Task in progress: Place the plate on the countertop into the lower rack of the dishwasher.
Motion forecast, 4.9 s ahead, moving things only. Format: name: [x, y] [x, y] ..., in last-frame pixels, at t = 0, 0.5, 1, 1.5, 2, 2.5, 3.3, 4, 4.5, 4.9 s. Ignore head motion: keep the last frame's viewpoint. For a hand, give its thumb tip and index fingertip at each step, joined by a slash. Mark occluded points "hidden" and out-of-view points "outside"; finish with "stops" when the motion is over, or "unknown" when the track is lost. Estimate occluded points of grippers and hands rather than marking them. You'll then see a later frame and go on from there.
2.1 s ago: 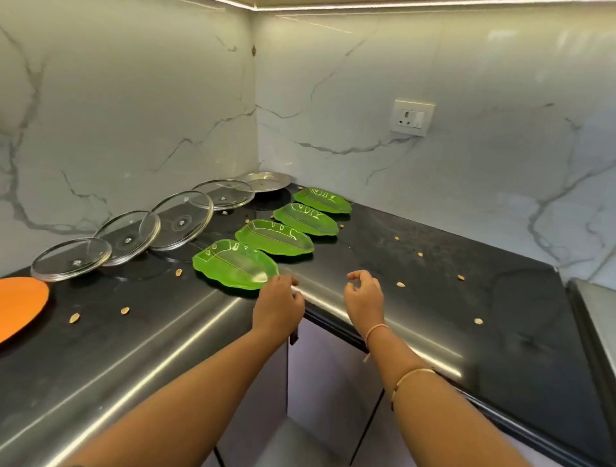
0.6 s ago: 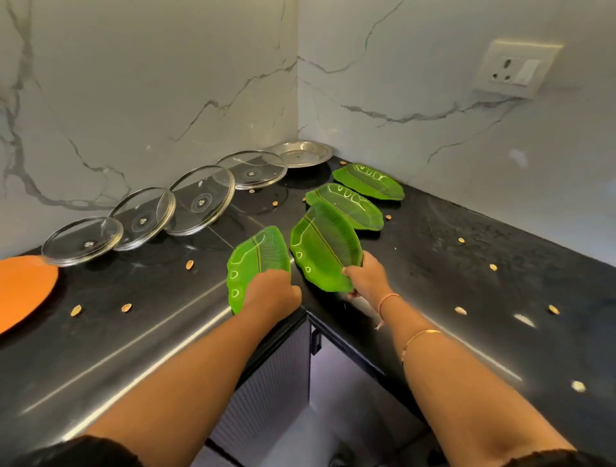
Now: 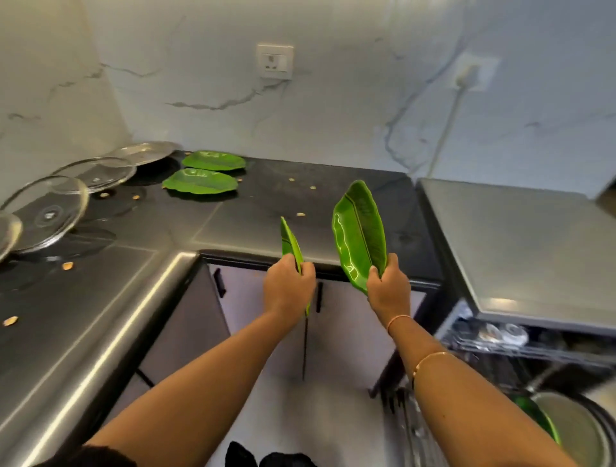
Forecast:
green leaf-shaped plate: [293, 252] [561, 438] outside outside [533, 431] [537, 431] [530, 440] [534, 433] [543, 435] [523, 440]
green leaf-shaped plate: [359, 236] outside outside outside [592, 449] [566, 439] [536, 442] [544, 446] [544, 440] [542, 447]
left hand: [302, 263]/[298, 277] [489, 382]/[505, 421] outside outside [516, 436]/[513, 434] [526, 441]/[523, 440] [513, 439]/[517, 444] [517, 433]/[514, 430] [531, 448]/[527, 444] [518, 452]/[512, 446]
right hand: [375, 267]/[377, 264] outside outside outside [584, 464]/[584, 449] [558, 455]/[559, 433] outside outside/[528, 464] outside/[533, 459] outside/[526, 462]

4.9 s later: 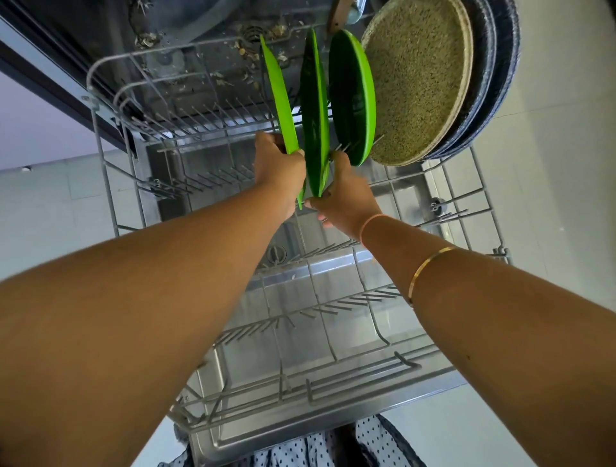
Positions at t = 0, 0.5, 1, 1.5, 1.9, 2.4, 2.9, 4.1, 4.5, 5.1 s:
green leaf-shaped plate: [284, 116] [265, 114] [258, 130] [258, 106] [265, 99] [276, 112] [296, 109] [287, 106] [288, 105] [296, 111]
green leaf-shaped plate: [315, 113] [313, 115] [306, 119] [306, 119] [311, 115] [313, 117] [314, 113] [328, 94] [326, 102] [321, 121]
left hand: [299, 151]/[287, 144] [299, 168]/[283, 163] [270, 182]/[258, 169] [280, 153]/[276, 151] [288, 151]/[285, 153] [286, 149]/[275, 146] [313, 171]/[304, 168] [302, 164]/[296, 150] [299, 167]/[294, 153] [323, 158]/[306, 153]
right hand: [307, 202]/[323, 163] [320, 207]/[327, 160] [317, 210]/[329, 151] [324, 207]/[338, 149] [325, 203]/[343, 147] [334, 204]/[352, 149] [320, 201]/[337, 149] [353, 96]/[362, 106] [350, 125]/[360, 131] [339, 171]/[354, 162]

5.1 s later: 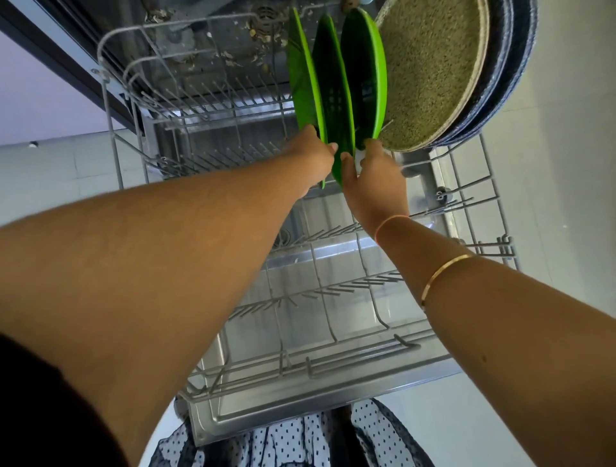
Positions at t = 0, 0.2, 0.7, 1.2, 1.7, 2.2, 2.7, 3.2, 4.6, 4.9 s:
green leaf-shaped plate: [306, 91] [308, 91] [295, 83] stops
left hand: [332, 139]/[314, 134] [326, 167]/[313, 145] [230, 246]/[216, 159] unknown
right hand: [347, 152]/[362, 145] [352, 158]/[365, 133] [274, 200]/[256, 117] unknown

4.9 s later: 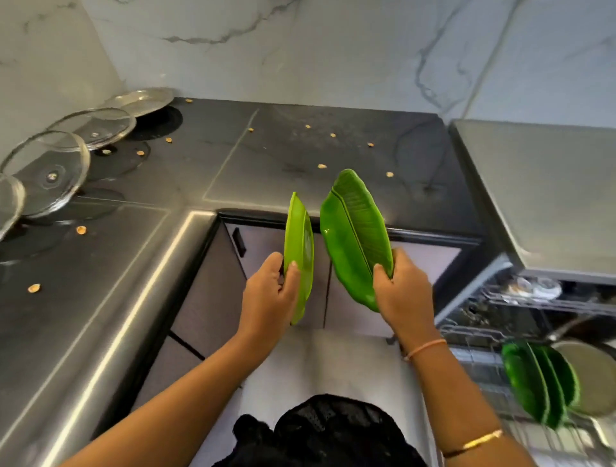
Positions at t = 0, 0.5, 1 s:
green leaf-shaped plate: [298, 255] [490, 418] outside
green leaf-shaped plate: [355, 239] [527, 365] outside
left hand: [294, 262]/[279, 283] [489, 433]/[488, 444] outside
right hand: [379, 264]/[380, 261] [605, 429]/[606, 427] outside

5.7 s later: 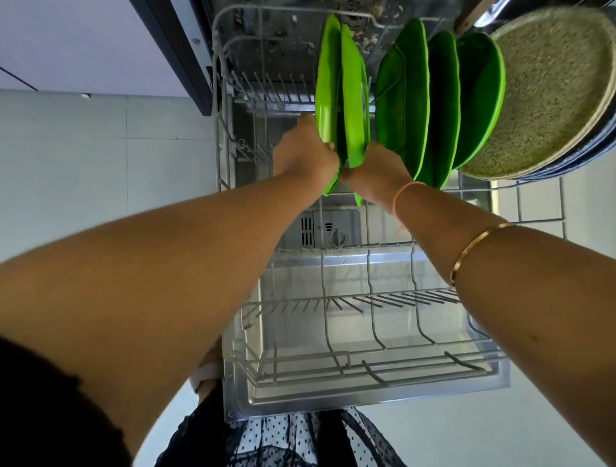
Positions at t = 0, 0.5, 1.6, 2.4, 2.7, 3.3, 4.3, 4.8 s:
green leaf-shaped plate: [329, 101] [323, 94] [317, 106] [302, 64] stops
green leaf-shaped plate: [355, 111] [357, 109] [352, 108] [351, 96] stops
left hand: [328, 140]/[314, 125] [318, 138]/[303, 130] [334, 184]/[308, 161] unknown

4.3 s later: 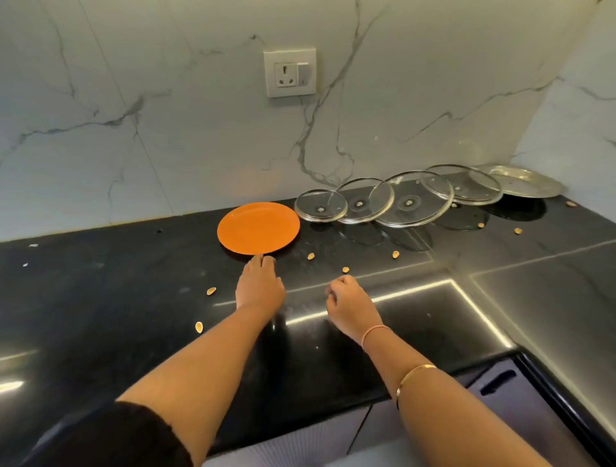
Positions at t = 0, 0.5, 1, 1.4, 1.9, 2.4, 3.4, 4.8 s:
round orange plate: [258, 228] [254, 229] [290, 293] outside hidden hidden outside outside
left hand: [277, 275]/[271, 257] [265, 261]/[269, 260] [327, 321]/[328, 326] outside unknown
right hand: [331, 292]/[328, 295] [318, 260]/[314, 264] [350, 286]/[355, 283] outside unknown

